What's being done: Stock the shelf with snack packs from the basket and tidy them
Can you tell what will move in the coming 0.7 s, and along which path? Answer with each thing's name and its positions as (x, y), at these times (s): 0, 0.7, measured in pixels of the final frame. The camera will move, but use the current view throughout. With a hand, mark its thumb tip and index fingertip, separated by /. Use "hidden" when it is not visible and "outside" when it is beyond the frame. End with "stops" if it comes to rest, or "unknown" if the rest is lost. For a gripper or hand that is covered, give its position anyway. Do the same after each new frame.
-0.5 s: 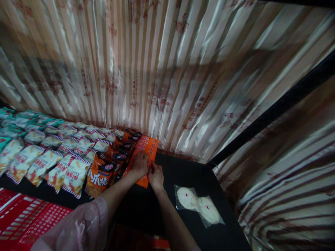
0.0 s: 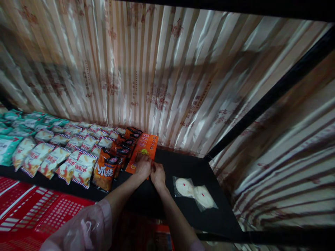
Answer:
left hand: (150, 165)/(151, 163) (151, 195)/(153, 195)
right hand: (153, 168)/(152, 163) (156, 196)/(152, 193)

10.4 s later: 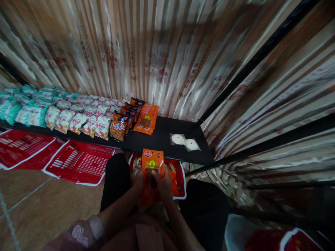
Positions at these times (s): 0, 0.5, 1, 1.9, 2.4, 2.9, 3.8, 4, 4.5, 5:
orange flat snack pack: (152, 174) (152, 173) (150, 169) (152, 156) (148, 141) (147, 132) (147, 127) stops
right hand: (155, 171)/(159, 169) (157, 170)/(161, 167) (157, 170)/(154, 170) (160, 158)/(158, 162) (156, 140)/(156, 140) (153, 132)/(153, 133) (152, 127)/(153, 127) stops

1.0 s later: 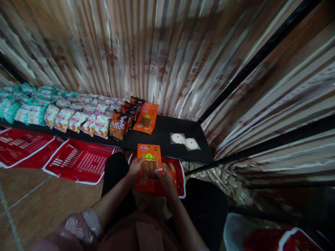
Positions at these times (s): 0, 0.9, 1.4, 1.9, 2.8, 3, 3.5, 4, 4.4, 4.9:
orange flat snack pack: (149, 168) (151, 155) (148, 141) (146, 132) (147, 126) stops
left hand: (145, 157)/(147, 158) (144, 154)/(145, 154) (140, 140)/(140, 135) unknown
right hand: (156, 169)/(154, 169) (160, 157)/(158, 161) (155, 140)/(155, 140) (153, 132)/(153, 132) (152, 126)/(152, 126) (152, 126)/(152, 126) (152, 126)/(152, 126) (153, 127)/(154, 126) stops

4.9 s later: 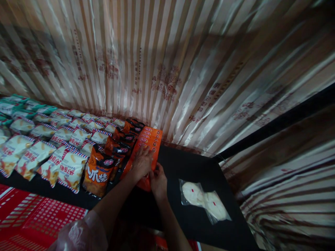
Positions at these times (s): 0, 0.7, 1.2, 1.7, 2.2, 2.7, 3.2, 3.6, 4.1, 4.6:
right hand: (151, 170)/(155, 163) (152, 171)/(154, 164) (161, 157)/(159, 154) (160, 150)/(158, 150) (157, 151)/(156, 154) (156, 153)/(155, 154) (156, 154)/(156, 155) (156, 154)/(156, 155) (158, 154)/(158, 153) (158, 147)/(157, 141)

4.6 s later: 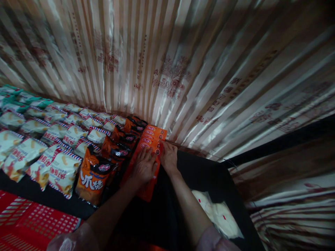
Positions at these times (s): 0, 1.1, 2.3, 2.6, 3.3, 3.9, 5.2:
left hand: (156, 163)/(157, 154) (157, 165)/(157, 154) (157, 165)/(157, 155) (158, 169)/(158, 155) (160, 171)/(158, 155) (153, 165)/(153, 154) (155, 163)/(152, 153)

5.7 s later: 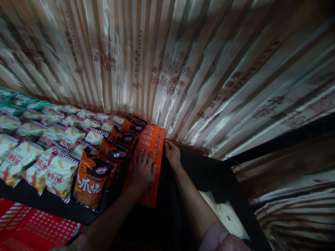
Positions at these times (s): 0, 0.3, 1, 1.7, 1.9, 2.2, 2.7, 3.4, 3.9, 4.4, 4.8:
right hand: (166, 144)/(164, 141) (164, 143)/(163, 142) (164, 144)/(163, 143) (163, 144)/(164, 143) (163, 145)/(163, 143) (163, 145)/(163, 144) (164, 146)/(163, 144) (144, 142)/(142, 137) (163, 150)/(160, 145) (165, 162)/(162, 156) (164, 162)/(161, 156)

